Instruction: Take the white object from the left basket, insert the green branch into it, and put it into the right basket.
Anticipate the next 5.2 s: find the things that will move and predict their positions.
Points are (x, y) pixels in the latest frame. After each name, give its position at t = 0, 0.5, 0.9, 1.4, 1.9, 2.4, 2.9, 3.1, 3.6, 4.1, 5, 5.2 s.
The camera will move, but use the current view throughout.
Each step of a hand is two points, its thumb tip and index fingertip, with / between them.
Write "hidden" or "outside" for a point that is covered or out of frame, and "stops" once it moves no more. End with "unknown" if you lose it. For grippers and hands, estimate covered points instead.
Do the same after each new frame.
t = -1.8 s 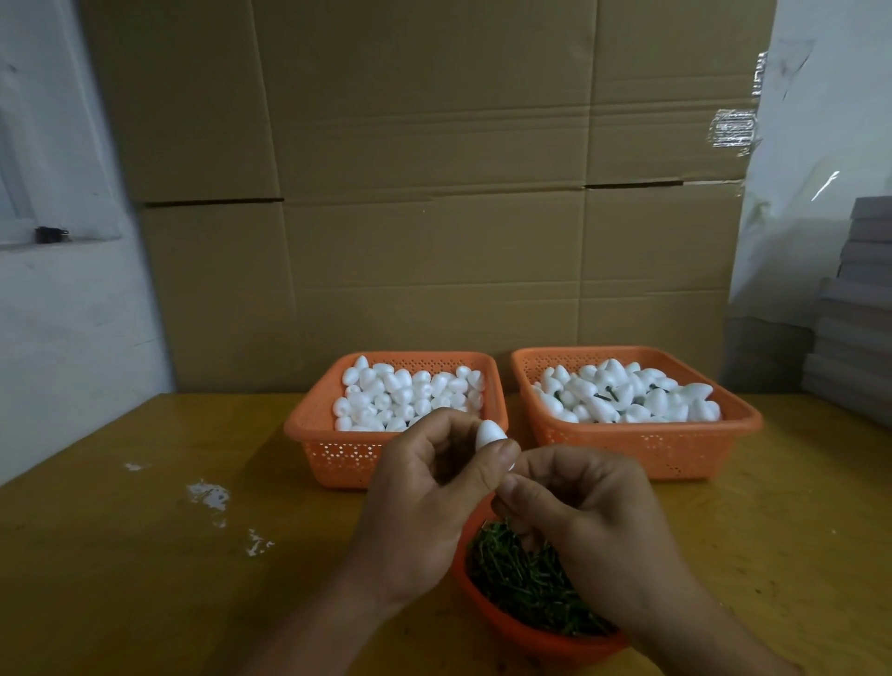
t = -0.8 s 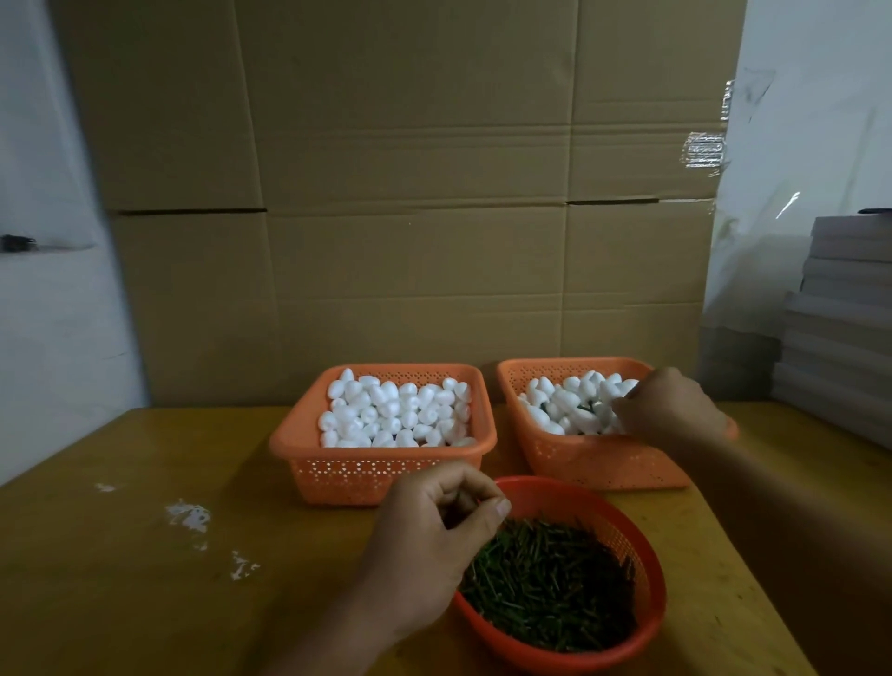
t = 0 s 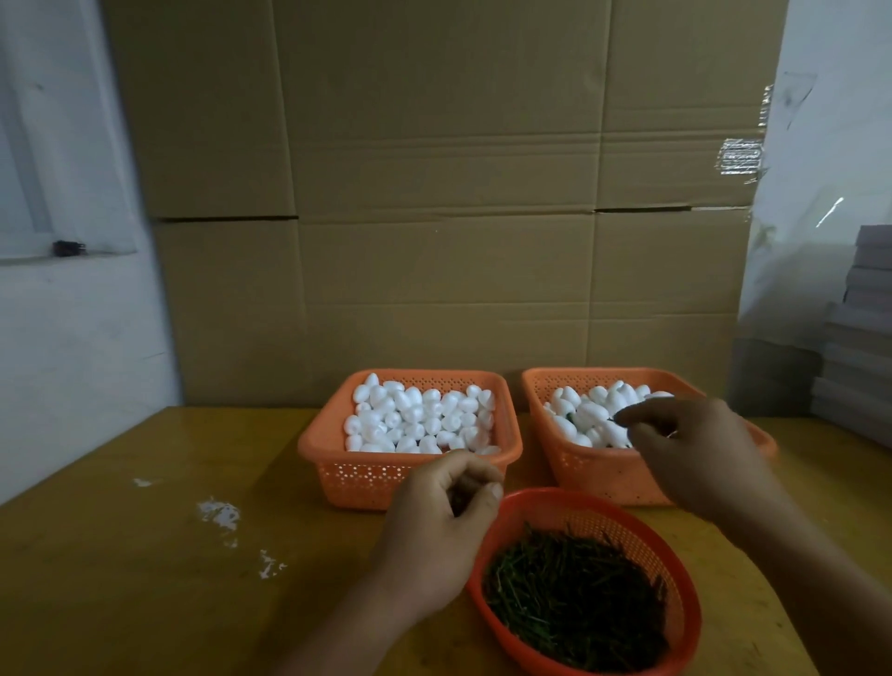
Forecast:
white foam bud: hidden hidden hidden hidden (514, 413) (533, 490) (554, 490) (532, 480) (511, 468) (511, 471) (518, 483) (525, 486)
short green stem: hidden hidden hidden hidden hidden hidden hidden hidden hidden (564, 464) (534, 492) (538, 498)
left hand: (498, 487)/(511, 489) (470, 402)/(470, 402) (485, 442)/(483, 434) (498, 403)/(483, 402) (522, 418)/(537, 407) (536, 477)/(565, 466) (564, 490)/(578, 484) (531, 471)/(554, 476) (507, 444)/(535, 453) (516, 443)/(538, 460) (520, 449)/(535, 479) (540, 465)/(538, 489)
right hand: (636, 428)/(611, 427) (574, 504)/(554, 495) (571, 518)/(550, 507) (564, 519)/(542, 508) (553, 552)/(527, 539) (525, 596)/(556, 590) (571, 577)/(583, 602) (575, 575)/(562, 576) (563, 496)/(552, 484) (562, 477)/(565, 482) (535, 504)/(544, 517) (534, 509)/(532, 520)

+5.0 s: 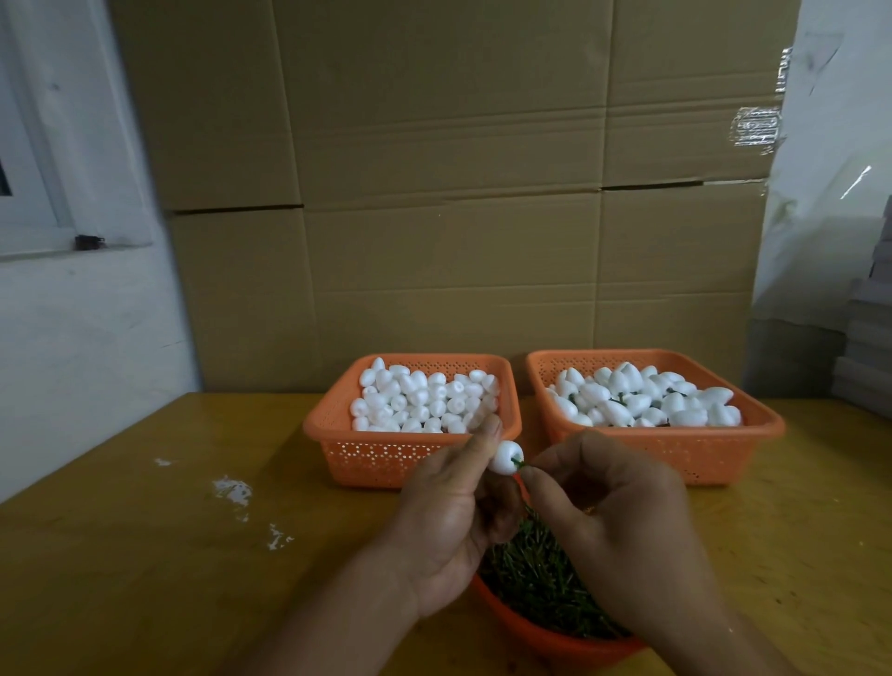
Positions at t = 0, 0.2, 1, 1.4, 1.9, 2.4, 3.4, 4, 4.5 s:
white foam bud: (506, 457) (512, 459) (516, 437) (527, 424) (631, 375) hidden hidden hidden hidden
left hand: (508, 424)/(525, 453) (525, 438)/(526, 463) (529, 435)/(539, 467) (525, 435)/(549, 465) (554, 488)/(550, 497) (542, 483)/(548, 504) (438, 381)/(449, 376) (443, 433)/(440, 404) (434, 403)/(431, 407)
right hand: (521, 476)/(529, 488) (520, 481)/(517, 491) (516, 467)/(509, 482) (533, 457)/(521, 473) (645, 388)/(645, 406) (635, 381)/(654, 412) (587, 459)/(575, 436) (559, 485)/(548, 455) (555, 490)/(544, 458)

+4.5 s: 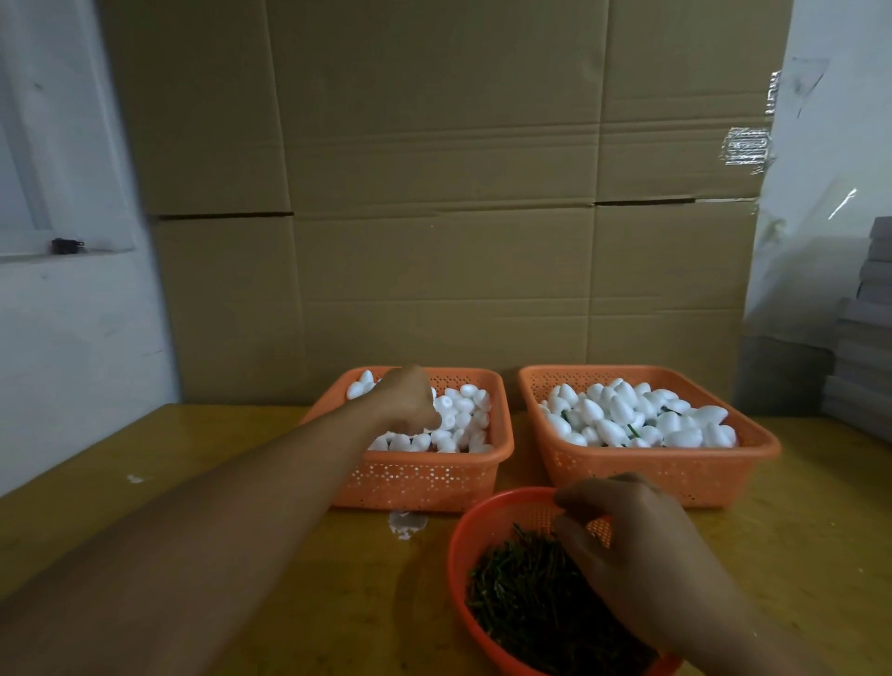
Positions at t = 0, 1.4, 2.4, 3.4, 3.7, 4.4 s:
white foam bud: hidden (499, 479) (491, 503) (487, 488) stops
left hand: (423, 419)/(421, 424) (505, 501)/(520, 465) (485, 472)/(510, 492) (484, 478)/(502, 493) (481, 465)/(504, 496) (483, 465)/(501, 501)
right hand: (550, 516)/(538, 481) (541, 611)/(547, 601) (562, 507)/(525, 539) (551, 478)/(541, 449) (531, 520)/(529, 515) (529, 505)/(520, 508)

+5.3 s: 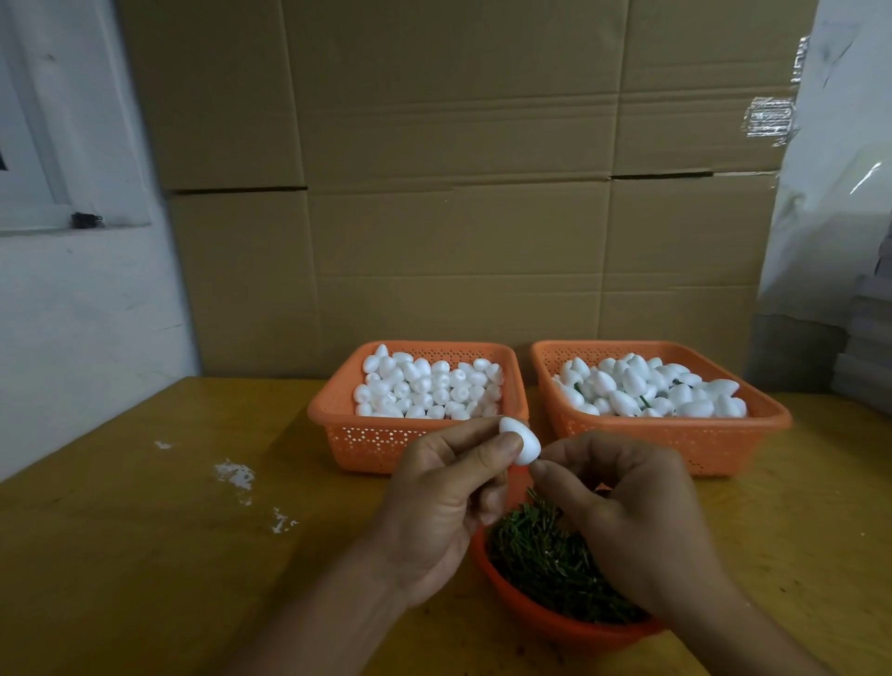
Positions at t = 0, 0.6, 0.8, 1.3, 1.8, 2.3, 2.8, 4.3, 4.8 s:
white foam bud: (520, 440) (517, 438) (521, 425) (647, 355) hidden hidden hidden hidden hidden
left hand: (526, 446)/(535, 443) (521, 439)/(535, 436) (532, 445)/(545, 409) (542, 472)/(541, 431) (536, 473)/(537, 439) (480, 436)/(489, 429) (462, 369)/(469, 373) (483, 417)/(486, 407) (518, 363)/(518, 360)
right hand: (533, 467)/(538, 477) (525, 465)/(524, 477) (533, 456)/(529, 472) (659, 364)/(657, 383) (674, 384)/(687, 400) (672, 381)/(646, 367) (604, 465)/(581, 447) (578, 484)/(565, 469) (574, 483)/(559, 463)

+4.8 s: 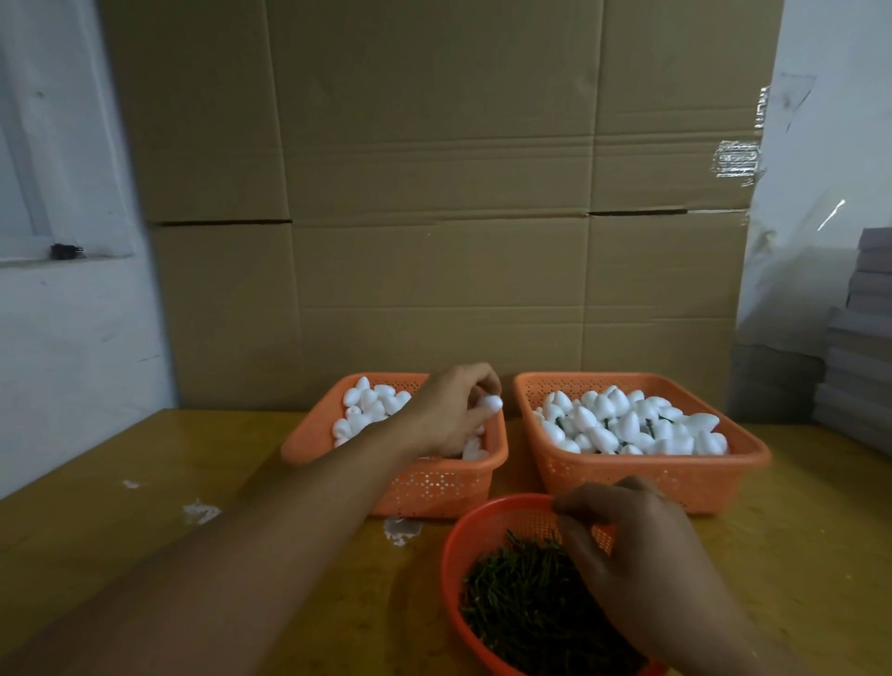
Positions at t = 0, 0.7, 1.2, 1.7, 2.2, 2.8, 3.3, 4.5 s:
white foam bud: (491, 404) (508, 485) (507, 480) (493, 480) (494, 490) (502, 499) (511, 490) (514, 472)
short green stem: hidden hidden hidden hidden (528, 488) (521, 507) (534, 500) hidden
left hand: (497, 399)/(497, 395) (498, 465)/(520, 463) (510, 496)/(517, 476) (500, 488)/(498, 475) (484, 461)/(506, 483) (499, 473)/(513, 505) (509, 498)/(532, 489) (524, 484)/(547, 480)
right hand: (551, 528)/(535, 507) (528, 618)/(547, 604) (544, 593)/(546, 598) (547, 490)/(522, 480) (539, 501)/(531, 508) (523, 523)/(514, 515) (528, 512)/(522, 508) (517, 504)/(506, 519)

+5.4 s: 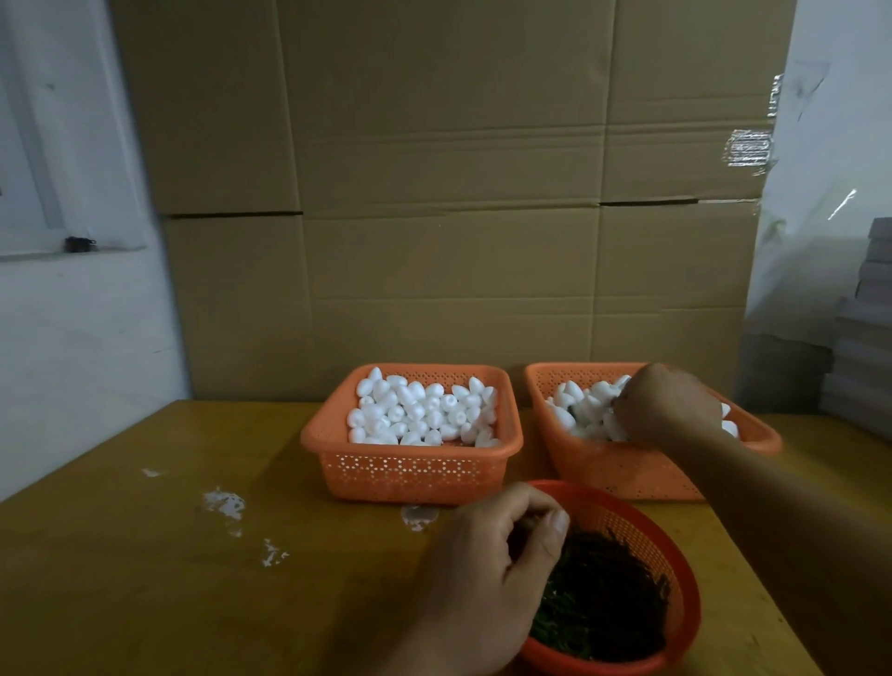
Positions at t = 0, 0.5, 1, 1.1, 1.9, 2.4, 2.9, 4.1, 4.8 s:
white foam bud: hidden hidden hidden hidden hidden hidden hidden (526, 479) (502, 460)
left hand: (571, 510)/(572, 520) (575, 513)/(568, 533) (461, 409)/(470, 430) (433, 381)/(444, 391) (408, 438)/(409, 408) (419, 444)/(408, 410) (424, 406)/(443, 395) (540, 508)/(541, 463) (497, 450)/(520, 445)
right hand: (618, 422)/(627, 417) (638, 387)/(611, 374) (571, 484)/(549, 450) (566, 489)/(546, 457) (539, 521)/(521, 483) (539, 522)/(524, 484) (542, 522)/(525, 488) (543, 588)/(550, 579) (558, 502)/(576, 541)

